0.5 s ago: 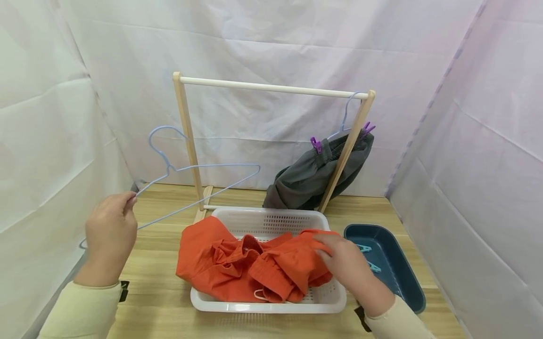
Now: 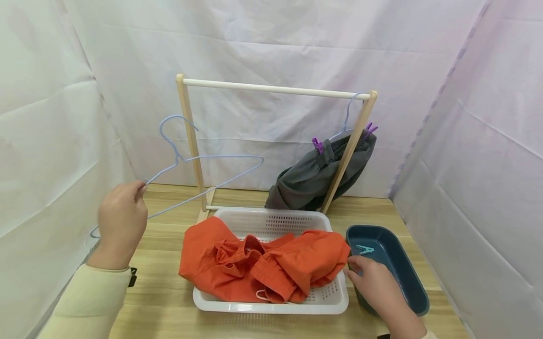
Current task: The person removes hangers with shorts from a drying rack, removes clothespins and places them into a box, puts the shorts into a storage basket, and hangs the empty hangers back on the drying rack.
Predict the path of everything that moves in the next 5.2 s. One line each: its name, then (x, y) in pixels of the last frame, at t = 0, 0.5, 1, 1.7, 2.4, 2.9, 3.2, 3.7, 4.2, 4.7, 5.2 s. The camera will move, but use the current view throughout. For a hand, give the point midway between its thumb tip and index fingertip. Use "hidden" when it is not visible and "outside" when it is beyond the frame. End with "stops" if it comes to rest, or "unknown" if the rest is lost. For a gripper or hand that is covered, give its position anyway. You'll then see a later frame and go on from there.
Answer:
light blue wire hanger: (179, 176) (185, 163) (186, 143) (183, 128) (184, 130) (185, 135) (186, 138) (189, 138) stops
left hand: (140, 186) (147, 170) (150, 146) (149, 132) (150, 134) (153, 140) (156, 143) (161, 142) (161, 142) (161, 146) (161, 163)
right hand: (346, 270) (347, 284) (343, 290) stops

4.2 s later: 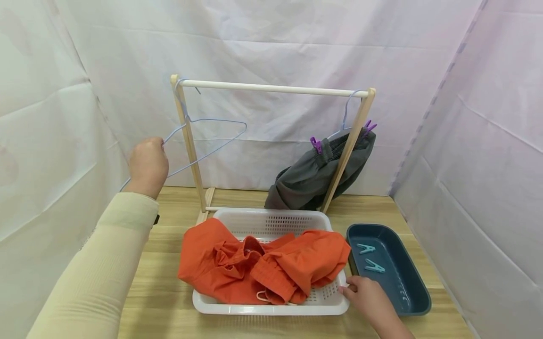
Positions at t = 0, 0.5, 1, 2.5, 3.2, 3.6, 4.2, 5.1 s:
left hand: (157, 144) (157, 148) (157, 165) (202, 241) (206, 246) (205, 245) (204, 243) (232, 244)
right hand: (343, 291) (342, 291) (343, 289) (342, 247) (336, 252) (335, 254) (335, 255) (327, 246)

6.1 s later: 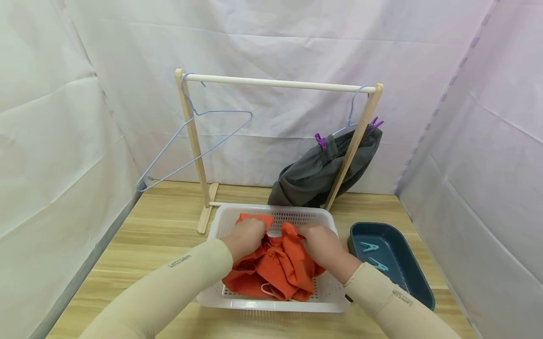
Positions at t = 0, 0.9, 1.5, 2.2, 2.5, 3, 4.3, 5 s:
left hand: (261, 240) (259, 252) (256, 255) (252, 248) (252, 237) (257, 209) (277, 174) (295, 168)
right hand: (296, 239) (291, 250) (293, 247) (294, 237) (299, 228) (316, 219) (343, 264) (341, 272)

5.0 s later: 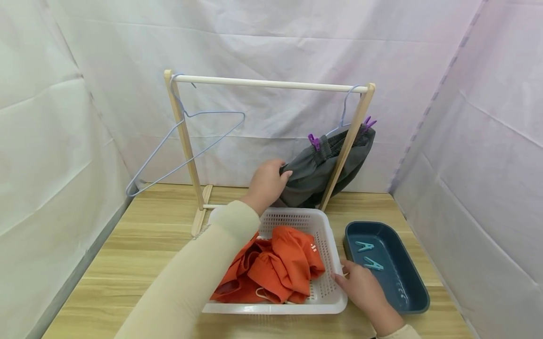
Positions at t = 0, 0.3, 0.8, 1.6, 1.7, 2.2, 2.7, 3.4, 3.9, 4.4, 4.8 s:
dark gray shorts: (318, 171) (318, 171) (320, 171) (319, 170) (318, 169) (315, 168) (310, 167) (304, 165) (304, 164) (307, 163) (300, 164)
light blue wire hanger: (342, 127) (342, 126) (342, 127) (337, 123) (335, 121) (329, 115) (321, 114) (311, 111) (311, 112) (310, 112) (302, 113)
purple clothespin: (369, 123) (369, 124) (370, 123) (368, 122) (368, 119) (367, 115) (361, 114) (352, 111) stops
purple clothespin: (314, 142) (314, 142) (313, 141) (307, 134) (305, 132) (298, 128) (289, 126) (279, 126) (278, 126) (277, 127) (265, 130)
left hand: (289, 169) (292, 169) (292, 165) (282, 159) (280, 158) (271, 153) (263, 151) (252, 152) (250, 152) (249, 152) (238, 158)
right hand: (337, 272) (336, 275) (337, 276) (337, 276) (337, 276) (337, 276) (337, 277) (339, 276) (346, 270) (356, 262) (356, 262)

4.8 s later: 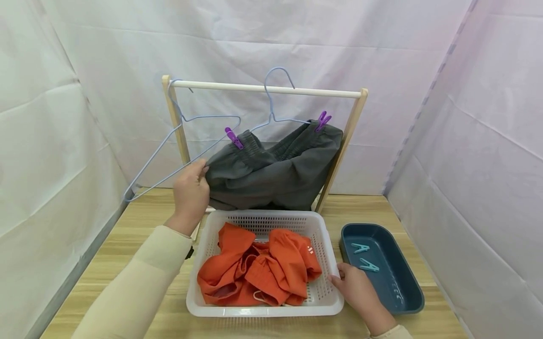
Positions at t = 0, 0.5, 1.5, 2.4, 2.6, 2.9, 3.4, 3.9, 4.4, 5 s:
dark gray shorts: (272, 174) (268, 177) (267, 182) (269, 208) (269, 212) (270, 219) (270, 229) (269, 239) (269, 244) (270, 247)
light blue wire hanger: (272, 121) (265, 125) (253, 124) (257, 158) (260, 167) (262, 175) (262, 187) (267, 199) (271, 211) (276, 221)
purple clothespin: (323, 121) (324, 125) (333, 123) (337, 160) (336, 168) (334, 177) (329, 188) (327, 204) (327, 219) (331, 230)
purple clothespin: (234, 138) (222, 142) (198, 146) (202, 177) (207, 185) (212, 193) (216, 204) (222, 213) (226, 223) (231, 229)
left hand: (204, 167) (188, 169) (167, 178) (169, 207) (173, 213) (177, 220) (183, 230) (187, 238) (193, 244) (198, 249)
right hand: (333, 277) (333, 277) (333, 278) (334, 278) (334, 277) (333, 277) (335, 276) (350, 265) (355, 252) (342, 234)

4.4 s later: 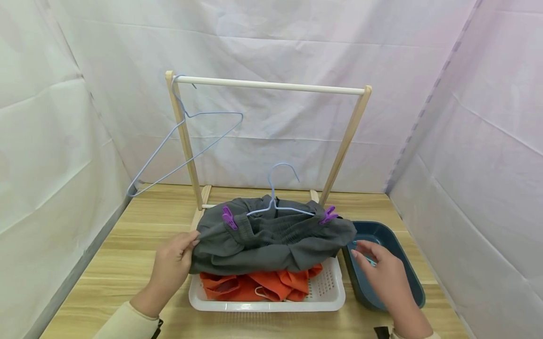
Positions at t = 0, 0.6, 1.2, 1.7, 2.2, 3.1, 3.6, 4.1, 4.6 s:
light blue wire hanger: (273, 207) (278, 217) (279, 224) (278, 226) (278, 233) stops
purple clothespin: (329, 216) (333, 227) (332, 235) (332, 237) (330, 242) (331, 243) (336, 243) (350, 234) (368, 236)
purple clothespin: (229, 218) (234, 225) (237, 230) (237, 233) (238, 240) stops
left hand: (196, 240) (201, 244) (204, 247) (205, 250) (208, 258) stops
right hand: (356, 249) (344, 231) (335, 234) (334, 239) (332, 244) (335, 244) (343, 244) (358, 236) (372, 239)

